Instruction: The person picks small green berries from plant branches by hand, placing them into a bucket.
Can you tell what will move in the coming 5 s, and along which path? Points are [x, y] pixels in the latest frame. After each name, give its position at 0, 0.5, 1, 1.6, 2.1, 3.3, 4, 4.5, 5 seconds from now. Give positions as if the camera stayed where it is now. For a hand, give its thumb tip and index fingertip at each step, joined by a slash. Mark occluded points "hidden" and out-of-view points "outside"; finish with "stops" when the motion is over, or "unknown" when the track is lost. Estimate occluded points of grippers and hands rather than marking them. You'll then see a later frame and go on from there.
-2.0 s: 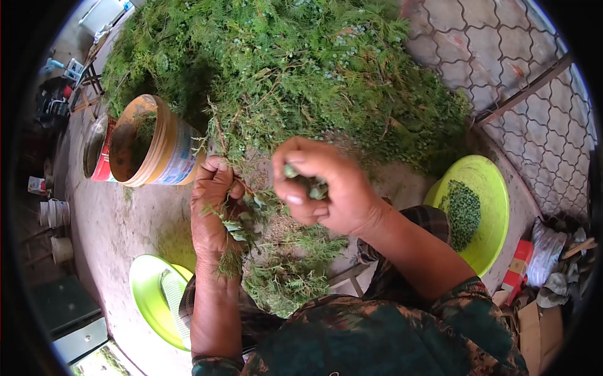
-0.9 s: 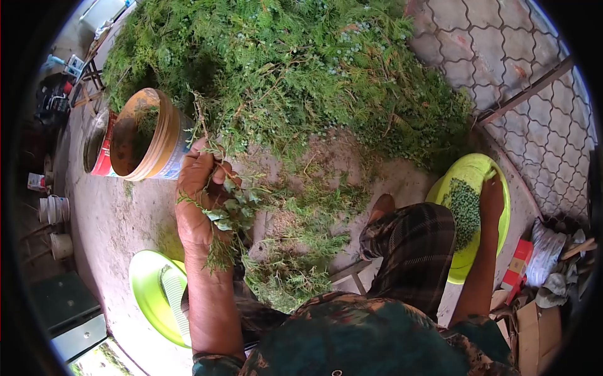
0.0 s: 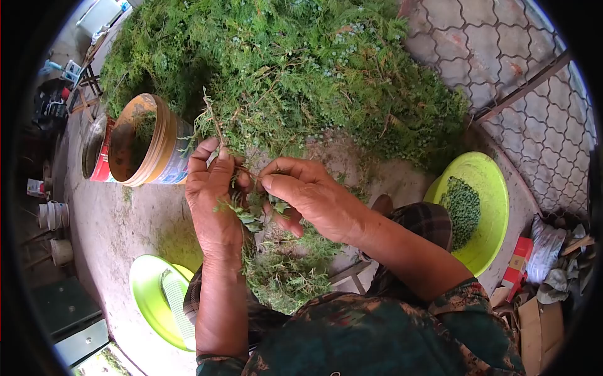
cypress sprig with berries: [236, 183] [236, 179] [240, 175] [226, 178] [217, 192] [193, 202] [189, 202] [206, 195] [225, 199]
handful of green berries: [279, 204] [283, 206] [288, 199] [289, 197] [303, 220] [340, 227] hidden hidden hidden
left hand: [226, 155]/[219, 143] [228, 150]/[220, 140] [228, 149]/[220, 139] [211, 148]/[207, 137] [204, 156]/[214, 149] [182, 159]/[185, 158] [178, 160]/[183, 157] [195, 161]/[203, 155] [214, 161]/[222, 153]
right hand: [265, 180]/[260, 191] [268, 184]/[264, 191] [282, 183]/[269, 183] [284, 177]/[279, 172] [277, 190]/[283, 214] [328, 194]/[323, 220] [333, 371]/[336, 364] [244, 219]/[259, 226] [271, 200]/[272, 201]

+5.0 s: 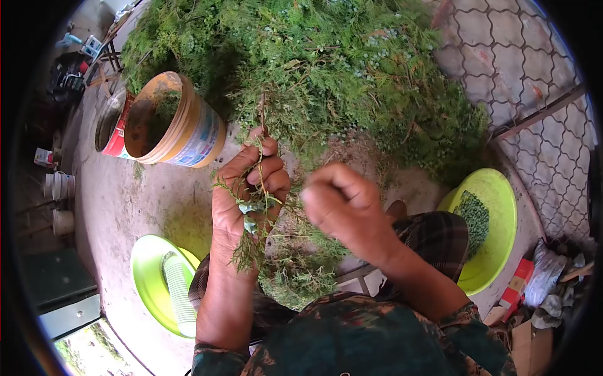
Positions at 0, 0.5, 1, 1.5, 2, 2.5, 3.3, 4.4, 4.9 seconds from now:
cypress sprig with berries: [259, 183] [266, 182] [267, 180] [236, 175] [253, 177] [270, 192] [297, 241] hidden hidden
handful of green berries: hidden [342, 203] [300, 203] [328, 220] hidden hidden hidden hidden hidden
left hand: [253, 142]/[262, 135] [261, 148]/[265, 141] [260, 152]/[259, 135] [221, 138]/[231, 131] [249, 148]/[248, 131] [262, 148]/[261, 136] [302, 261]/[313, 261] [328, 143]/[326, 140] [335, 149]/[333, 149]
right hand: [314, 188]/[312, 190] [335, 173]/[317, 191] [278, 218]/[280, 186] [327, 196]/[304, 205] [278, 205]/[272, 185] [288, 209]/[286, 193] [491, 236]/[495, 231] [372, 167]/[368, 172] [369, 164]/[360, 171]

